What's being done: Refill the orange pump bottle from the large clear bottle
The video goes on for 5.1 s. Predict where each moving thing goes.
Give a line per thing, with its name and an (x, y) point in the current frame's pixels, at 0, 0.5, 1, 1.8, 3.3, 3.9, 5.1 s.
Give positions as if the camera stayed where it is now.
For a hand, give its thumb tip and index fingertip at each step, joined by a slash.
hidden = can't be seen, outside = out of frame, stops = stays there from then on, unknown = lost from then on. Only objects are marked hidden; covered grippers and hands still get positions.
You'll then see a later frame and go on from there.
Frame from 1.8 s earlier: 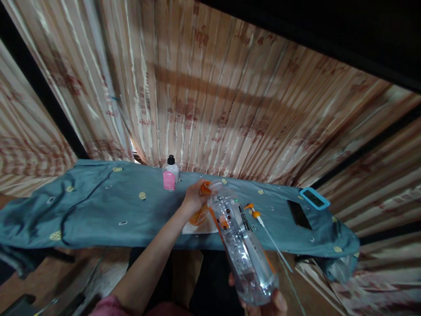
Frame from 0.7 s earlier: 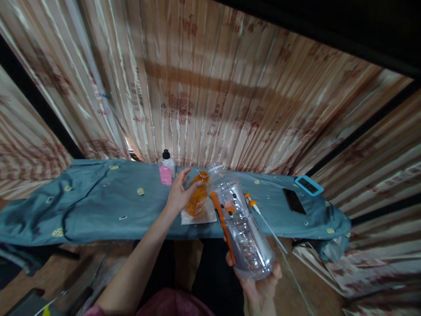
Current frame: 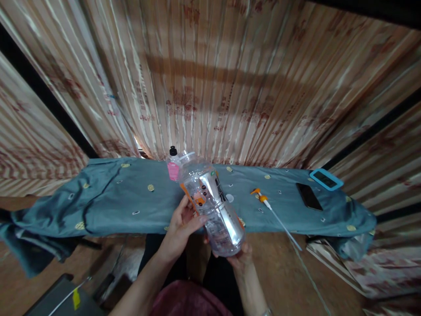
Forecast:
large clear bottle: (210, 206) (182, 200) (170, 183) (169, 188) stops
orange pump head with tube: (262, 198) (262, 198) (262, 198) (262, 198) (262, 198) (262, 198) (299, 157)
left hand: (206, 215)/(203, 193) (186, 208)/(176, 199) (180, 195)/(165, 187) (179, 207)/(163, 193) (211, 199)/(202, 186) stops
right hand: (241, 246)/(221, 220) (202, 238)/(194, 215) (214, 221)/(216, 211) (222, 198)/(230, 189) (226, 201)/(227, 194) (231, 202)/(238, 193) (294, 159)/(292, 154)

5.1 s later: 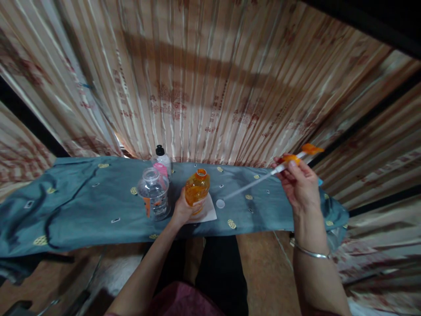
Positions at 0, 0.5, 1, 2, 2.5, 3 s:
orange pump head with tube: (292, 160) (278, 137) (204, 166) (201, 170) stops
right hand: (288, 161)/(284, 156) (275, 138)/(274, 133) (198, 172)/(199, 162) (198, 179)/(197, 166) (196, 179)/(195, 168) (196, 178)/(196, 169)

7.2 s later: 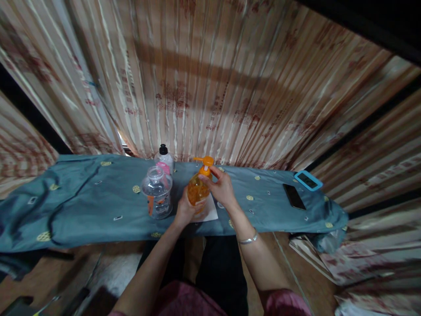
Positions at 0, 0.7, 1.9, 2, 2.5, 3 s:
right hand: (199, 175)/(201, 171) (209, 180)/(216, 170) (234, 203)/(235, 198) (236, 203)/(237, 198) (209, 208)/(206, 204) (219, 200)/(220, 203)

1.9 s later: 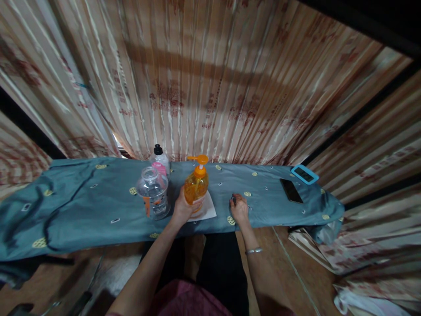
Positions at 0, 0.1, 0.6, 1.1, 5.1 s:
orange soap bottle: (195, 190) (195, 190) (196, 189) (196, 190) (212, 193)
orange pump head with tube: (200, 168) (200, 168) (201, 168) (199, 167) (218, 173)
right hand: (232, 200)/(233, 195) (234, 200)/(235, 196) (206, 206)/(204, 203) (215, 198)/(217, 201) unknown

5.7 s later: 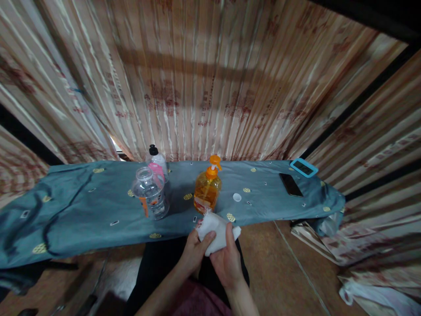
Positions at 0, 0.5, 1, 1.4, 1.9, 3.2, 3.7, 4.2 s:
white paper tissue: (216, 232) (223, 169) (221, 176) (217, 166) (212, 175) (216, 175) (221, 198) (224, 202)
left hand: (216, 231)/(215, 227) (210, 196)/(196, 174) (214, 193)/(205, 176) (214, 194)/(204, 175) (216, 195)/(204, 176) (214, 213)/(200, 188) (215, 211)/(206, 189) (219, 202)/(208, 182)
right hand: (230, 224)/(211, 222) (206, 178)/(207, 180) (211, 184)/(210, 172) (202, 166)/(207, 177) (203, 164)/(200, 171) (213, 175)/(217, 168) (223, 195)/(211, 192) (224, 201)/(219, 204)

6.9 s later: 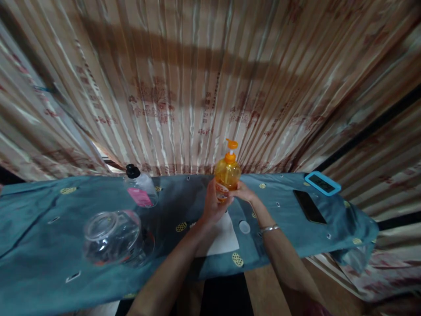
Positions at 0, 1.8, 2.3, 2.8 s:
orange soap bottle: (226, 177) (216, 179) stops
right hand: (225, 195)/(222, 184) (208, 237)/(214, 224) (208, 237)/(213, 224) (192, 259)/(202, 232)

